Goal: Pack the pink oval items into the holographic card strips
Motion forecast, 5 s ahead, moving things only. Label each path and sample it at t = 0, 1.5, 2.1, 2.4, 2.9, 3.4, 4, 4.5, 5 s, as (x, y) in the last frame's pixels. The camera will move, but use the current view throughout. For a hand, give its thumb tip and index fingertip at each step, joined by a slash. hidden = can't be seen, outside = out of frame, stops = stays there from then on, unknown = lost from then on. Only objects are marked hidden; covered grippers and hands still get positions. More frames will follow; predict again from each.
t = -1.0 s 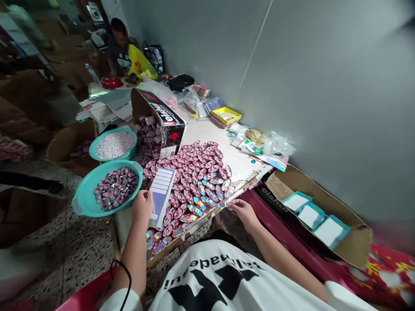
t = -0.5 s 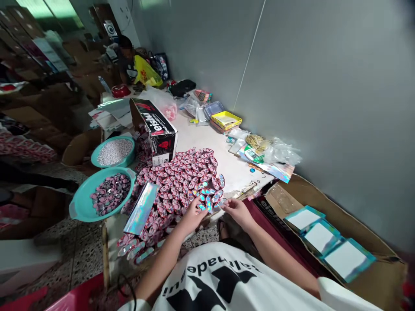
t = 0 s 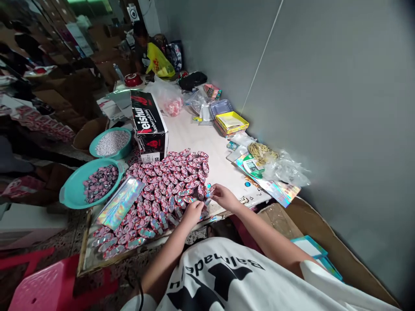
holographic sticker sheet: (121, 203) (121, 203) (121, 203) (121, 203) (121, 203) (121, 203) (121, 203) (126, 197) (126, 196)
small holographic strip: (207, 201) (202, 193) (199, 193) (200, 193) (200, 195) (200, 194) (200, 193) hidden hidden
right hand: (209, 197)/(211, 192) (203, 186)/(199, 186) (204, 187)/(198, 186) (203, 185)/(198, 186) (202, 187)/(198, 187) (202, 187)/(199, 188) (204, 190)/(199, 188) (217, 199)/(215, 198) (209, 206)/(210, 204)

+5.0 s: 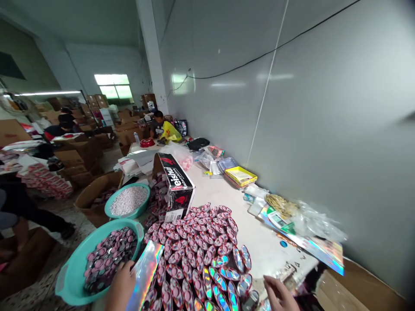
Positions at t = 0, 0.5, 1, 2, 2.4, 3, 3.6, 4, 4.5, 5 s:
holographic sticker sheet: (144, 275) (196, 254) (211, 254) (228, 270) (249, 289) (204, 272) (161, 264) stops
small holographic strip: hidden hidden hidden hidden hidden (219, 301) outside (230, 254) (227, 246) (227, 249)
left hand: (130, 269)/(134, 265) (191, 247)/(189, 242) (197, 254)/(179, 234) (205, 274)/(212, 269) (216, 267)/(212, 266) (185, 259)/(184, 262) (183, 275)/(183, 265) (226, 262)/(227, 260) (220, 252)/(223, 257) (219, 257)/(218, 255)
right hand: (261, 282)/(259, 279) (238, 291)/(224, 247) (226, 265)/(220, 243) (223, 282)/(211, 260) (226, 275)/(217, 276) outside/(214, 309) (249, 309)/outside (229, 250)/(232, 256) (232, 244)/(231, 249) (233, 245)/(231, 249)

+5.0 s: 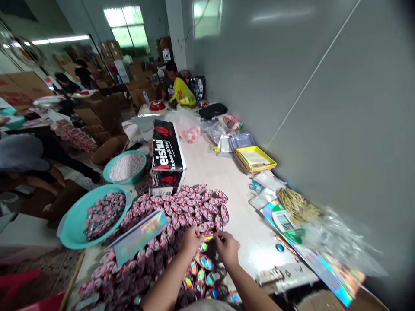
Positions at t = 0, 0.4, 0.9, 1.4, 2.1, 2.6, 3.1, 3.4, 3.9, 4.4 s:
holographic sticker sheet: (139, 238) (139, 238) (139, 238) (139, 238) (139, 238) (150, 235) (142, 231) (141, 264) (138, 287) (153, 264)
left hand: (200, 238)/(200, 238) (202, 238)/(200, 238) (201, 239)/(198, 239) (202, 240)/(192, 237) (187, 232)/(190, 232) (149, 232)/(149, 230) (145, 233)/(145, 234) (144, 247)/(157, 230) (136, 275)/(158, 247) (117, 264)/(139, 235)
right hand: (217, 234)/(215, 235) (216, 234)/(216, 236) (215, 234)/(214, 235) (215, 235)/(218, 230) (218, 232)/(214, 225) (206, 249)/(204, 244) (174, 264)/(187, 243) (158, 262)/(166, 246) outside/(143, 301) (177, 271)/(179, 263)

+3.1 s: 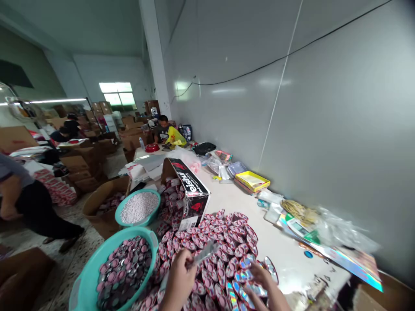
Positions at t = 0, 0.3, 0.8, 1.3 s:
holographic sticker sheet: (196, 260) (222, 279) (238, 289) (241, 263)
left hand: (196, 265)/(195, 267) (212, 268)/(212, 253) (227, 283)/(228, 259) (208, 276)/(206, 254)
right hand: (240, 286)/(242, 260) (234, 275)/(230, 262) outside (259, 268)/(253, 267)

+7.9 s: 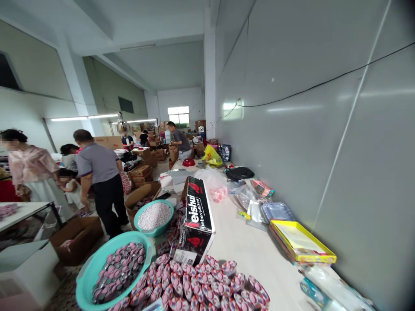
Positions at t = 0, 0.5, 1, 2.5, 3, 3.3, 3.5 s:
holographic sticker sheet: (154, 307) (154, 307) (154, 307) outside outside outside outside

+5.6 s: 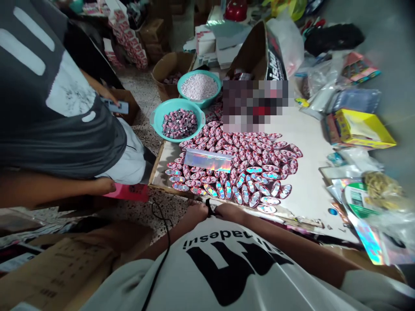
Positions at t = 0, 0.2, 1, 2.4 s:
left hand: (205, 214)/(207, 214) (204, 220)/(203, 219) (189, 190)/(190, 192) (201, 160)/(202, 158)

